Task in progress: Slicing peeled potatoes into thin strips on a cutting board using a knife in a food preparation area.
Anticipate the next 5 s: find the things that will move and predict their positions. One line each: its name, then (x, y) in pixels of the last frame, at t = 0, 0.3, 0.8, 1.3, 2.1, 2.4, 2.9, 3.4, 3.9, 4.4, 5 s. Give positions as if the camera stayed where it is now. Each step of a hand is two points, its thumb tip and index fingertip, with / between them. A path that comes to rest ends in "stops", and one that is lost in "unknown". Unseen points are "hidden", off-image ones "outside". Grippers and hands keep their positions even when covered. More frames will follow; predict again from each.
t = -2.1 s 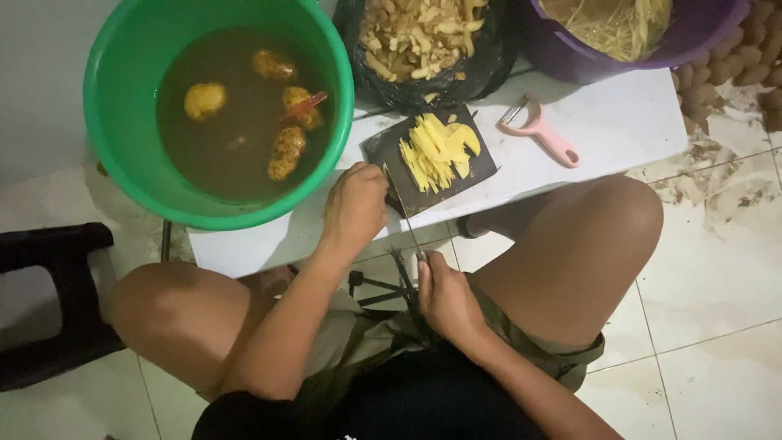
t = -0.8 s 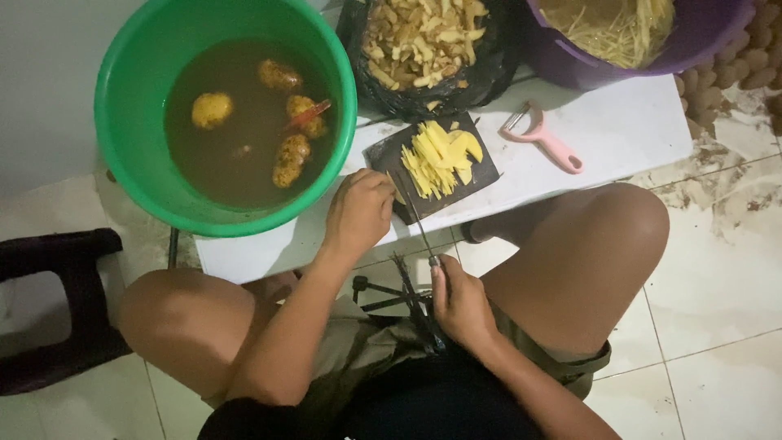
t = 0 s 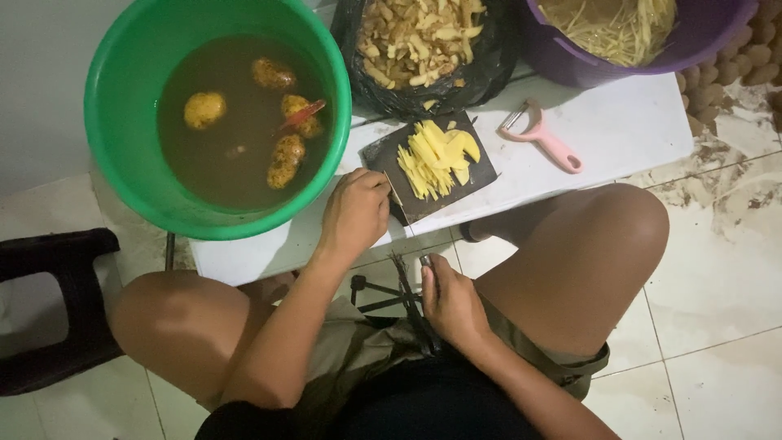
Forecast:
kitchen knife: (409, 227) (411, 228) (406, 220) (417, 230) (412, 226) (411, 226) (408, 222) (420, 221) (411, 226) (411, 224) (435, 244)
right hand: (427, 272)/(426, 259) (426, 271)/(425, 260) (422, 258)/(423, 250) (432, 275)/(432, 266) (429, 269)/(427, 258) (427, 269)/(425, 259) (423, 262)/(424, 253) (437, 266)/(436, 254) (429, 269)/(428, 257) (427, 264)/(427, 254) (453, 289)/(453, 275)

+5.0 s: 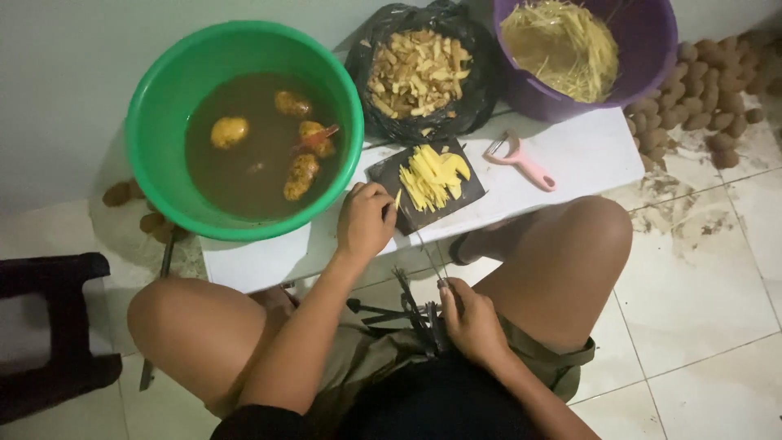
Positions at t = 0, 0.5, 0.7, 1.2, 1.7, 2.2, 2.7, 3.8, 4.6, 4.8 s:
kitchen knife: (429, 257) (442, 237) (444, 235) (438, 235) (433, 244) (433, 241) (469, 227) (522, 202) (433, 239) (431, 239)
peeled potato slice: (397, 199) (416, 191) hidden hidden hidden hidden hidden hidden hidden hidden
peeled potato slice: (450, 172) (450, 172) (450, 172) (450, 172) (450, 172) (450, 172) (450, 172) (443, 165) (393, 204) (394, 199)
left hand: (389, 208)/(392, 208) (417, 218)/(417, 200) (437, 234)/(420, 205) (453, 238)/(428, 200) (442, 218)/(425, 181) (440, 213)/(423, 178) (429, 207)/(416, 178) (435, 182)/(439, 158) (389, 209)/(384, 196) (390, 205)/(385, 188)
right hand: (446, 296)/(446, 285) (449, 273)/(457, 252) (449, 274)/(457, 252) (444, 276)/(453, 253) (447, 274)/(443, 258) (451, 271)/(446, 259) (478, 268)/(476, 249) (529, 245)/(526, 224) (450, 273)/(446, 256) (447, 269)/(443, 252)

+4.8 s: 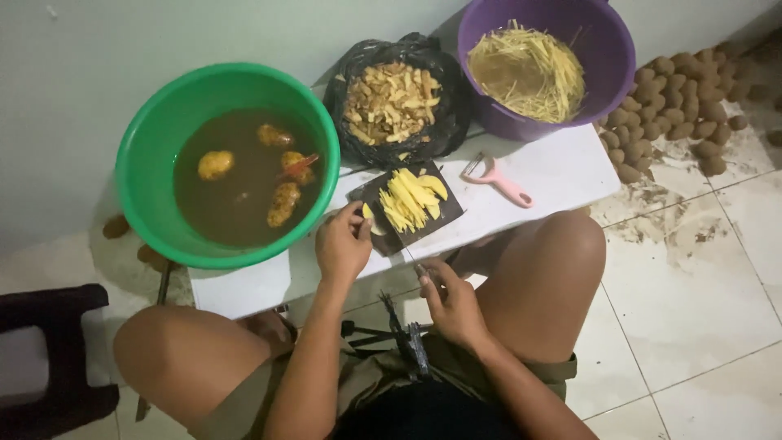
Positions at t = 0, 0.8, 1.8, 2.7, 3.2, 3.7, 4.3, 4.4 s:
left hand: (367, 223)/(362, 208) (368, 225)/(371, 218) (373, 231)/(373, 222) (366, 231)/(378, 223) (365, 235)/(376, 224) stops
right hand: (424, 282)/(420, 265) (422, 284)/(422, 266) (411, 291)/(411, 271) (410, 290)/(411, 281) (409, 289)/(410, 277) (408, 285)/(408, 277) (416, 295)/(416, 284) (412, 294)/(413, 284)

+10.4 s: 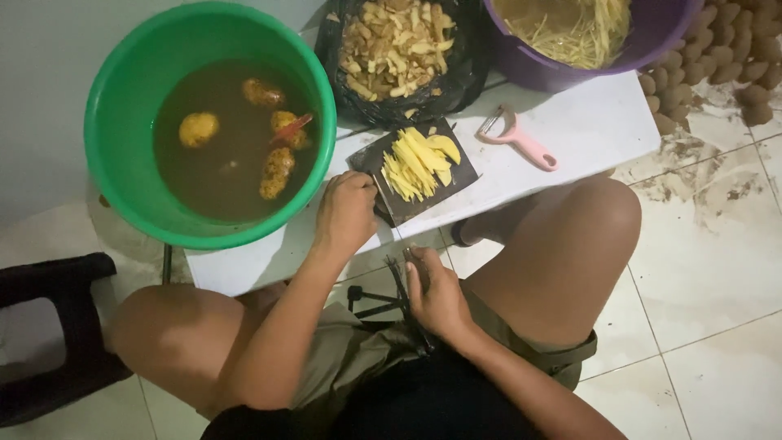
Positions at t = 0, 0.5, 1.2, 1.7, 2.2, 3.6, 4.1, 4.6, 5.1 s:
kitchen knife: (397, 230) (399, 235) (407, 244) (406, 239) (412, 234) (396, 234) (407, 244) (421, 245) (403, 237)
right hand: (409, 265)/(411, 253) (415, 280)/(416, 267) (425, 292)/(428, 275) (419, 281)/(422, 271) (423, 274)/(423, 262) (407, 268)/(408, 256) (425, 288)/(421, 274) (438, 294)/(439, 279) (419, 280)/(418, 267)

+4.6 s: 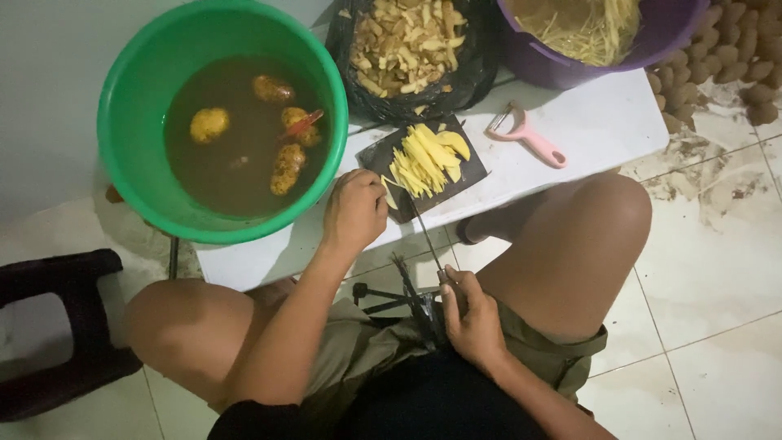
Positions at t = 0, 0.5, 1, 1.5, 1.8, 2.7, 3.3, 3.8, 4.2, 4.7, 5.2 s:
kitchen knife: (429, 242) (411, 233) (408, 231) (403, 231) (403, 230) (408, 232) (402, 231) (416, 252) (426, 248) (425, 240) (446, 220)
left hand: (379, 199)/(382, 200) (381, 199)/(383, 195) (380, 201)/(383, 195) (379, 201)/(382, 193) (380, 198)/(381, 193) (379, 200)/(381, 197) (378, 202)/(380, 196) (378, 200)/(380, 197) (370, 201)/(376, 198) (365, 215)/(370, 182) (373, 214)/(372, 177)
right hand: (445, 290)/(446, 276) (427, 276)/(426, 263) (423, 271)/(422, 260) (418, 270)/(416, 258) (417, 270)/(418, 259) (425, 273)/(424, 262) (418, 271)/(417, 260) (434, 298)/(438, 282) (447, 296)/(447, 277) (446, 283)/(442, 269) (467, 268)/(461, 256)

